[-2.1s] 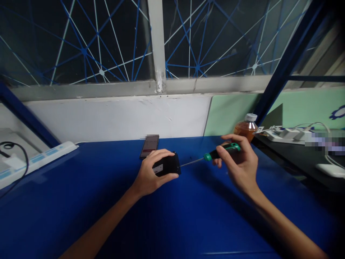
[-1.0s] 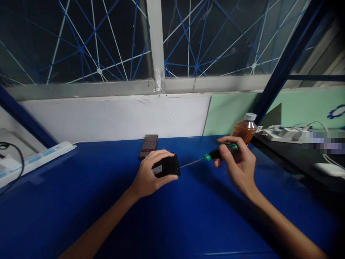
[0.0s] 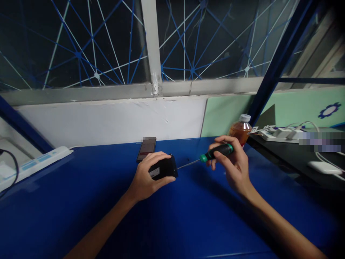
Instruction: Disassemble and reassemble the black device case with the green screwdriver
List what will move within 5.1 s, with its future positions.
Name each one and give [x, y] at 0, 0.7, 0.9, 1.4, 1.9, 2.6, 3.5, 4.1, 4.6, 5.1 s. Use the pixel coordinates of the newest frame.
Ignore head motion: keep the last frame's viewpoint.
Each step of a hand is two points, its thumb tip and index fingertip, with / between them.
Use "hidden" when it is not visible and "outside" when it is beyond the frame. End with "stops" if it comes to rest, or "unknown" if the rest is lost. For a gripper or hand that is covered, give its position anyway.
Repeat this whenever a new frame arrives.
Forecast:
right hand: [216, 151]/[219, 142] [220, 150]/[219, 140] [216, 149]/[219, 141] [220, 149]/[220, 142] [218, 150]/[218, 142] [216, 149]/[218, 141] [210, 154]/[217, 143] [209, 157]/[216, 140] stops

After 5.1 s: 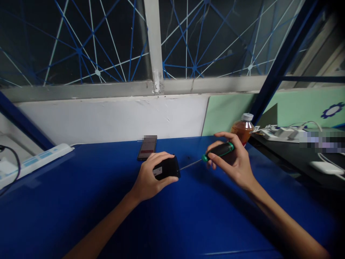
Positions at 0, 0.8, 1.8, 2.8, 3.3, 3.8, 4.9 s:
black device case with white label: [164, 169] [166, 177] [165, 182] [165, 188] [168, 191] [172, 187] [168, 188]
left hand: [176, 178]/[174, 159] [179, 186]/[180, 168] [174, 195]/[181, 180] [177, 180]/[179, 170] [171, 173]/[171, 166] [175, 178]/[176, 170] [183, 208]/[182, 175]
right hand: [211, 156]/[217, 137] [209, 152]/[216, 137] [205, 151]/[209, 142] stops

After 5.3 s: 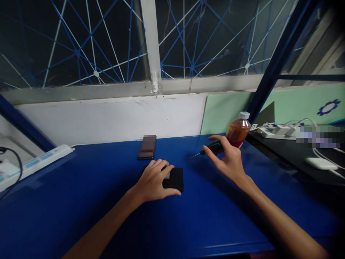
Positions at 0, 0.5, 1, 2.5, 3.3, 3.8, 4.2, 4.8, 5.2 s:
green and black screwdriver: [208, 150] [202, 153] [201, 155] [200, 156] [202, 154] [202, 154] [202, 155] [201, 155] [208, 152]
left hand: [181, 195]/[175, 168] [175, 173]/[176, 167] [176, 172]/[176, 173] [174, 171]/[177, 171] [172, 167]/[175, 167] [175, 170]/[175, 168] [174, 170]/[176, 169] [176, 172]/[177, 160] [182, 196]/[185, 166]

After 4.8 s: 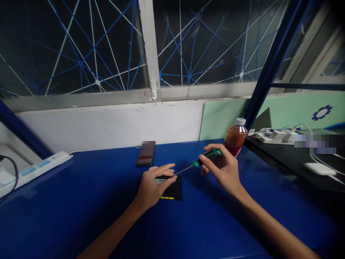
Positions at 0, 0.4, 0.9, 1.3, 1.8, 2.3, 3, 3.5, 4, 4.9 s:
black device case with white label: [164, 187] [164, 187] [161, 177] [163, 178] stops
green and black screwdriver: [200, 162] [206, 158] [209, 154] [207, 155] stops
left hand: [175, 179]/[176, 167] [181, 205]/[184, 173] [174, 187]/[172, 160] [175, 189]/[174, 163] unknown
right hand: [202, 157]/[206, 151] [208, 153]/[213, 147] [212, 149]/[218, 145] [210, 151]/[215, 146] [210, 151]/[214, 145] [213, 149]/[214, 145] [217, 149]/[216, 141] [214, 151]/[216, 141] [212, 150]/[214, 146] [212, 153]/[215, 141]

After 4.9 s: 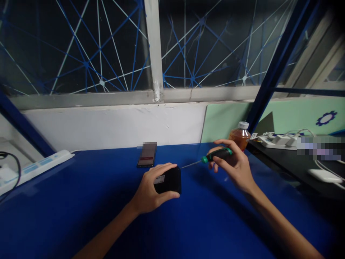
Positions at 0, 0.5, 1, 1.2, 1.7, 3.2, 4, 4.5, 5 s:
right hand: [215, 156]/[217, 144] [214, 153]/[214, 146] [212, 153]/[215, 149] [213, 156]/[216, 144] [217, 155]/[215, 146] [215, 154]/[215, 147] [215, 153]/[213, 147] [213, 154]/[213, 150] [214, 156]/[214, 145]

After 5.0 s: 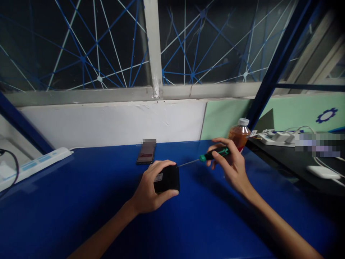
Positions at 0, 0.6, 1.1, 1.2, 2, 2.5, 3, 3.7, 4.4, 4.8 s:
right hand: [214, 152]/[214, 142] [212, 153]/[214, 144] [210, 153]/[216, 144] [210, 152]/[214, 147] [210, 153]/[214, 144] [209, 156]/[214, 144] [207, 157]/[212, 146] stops

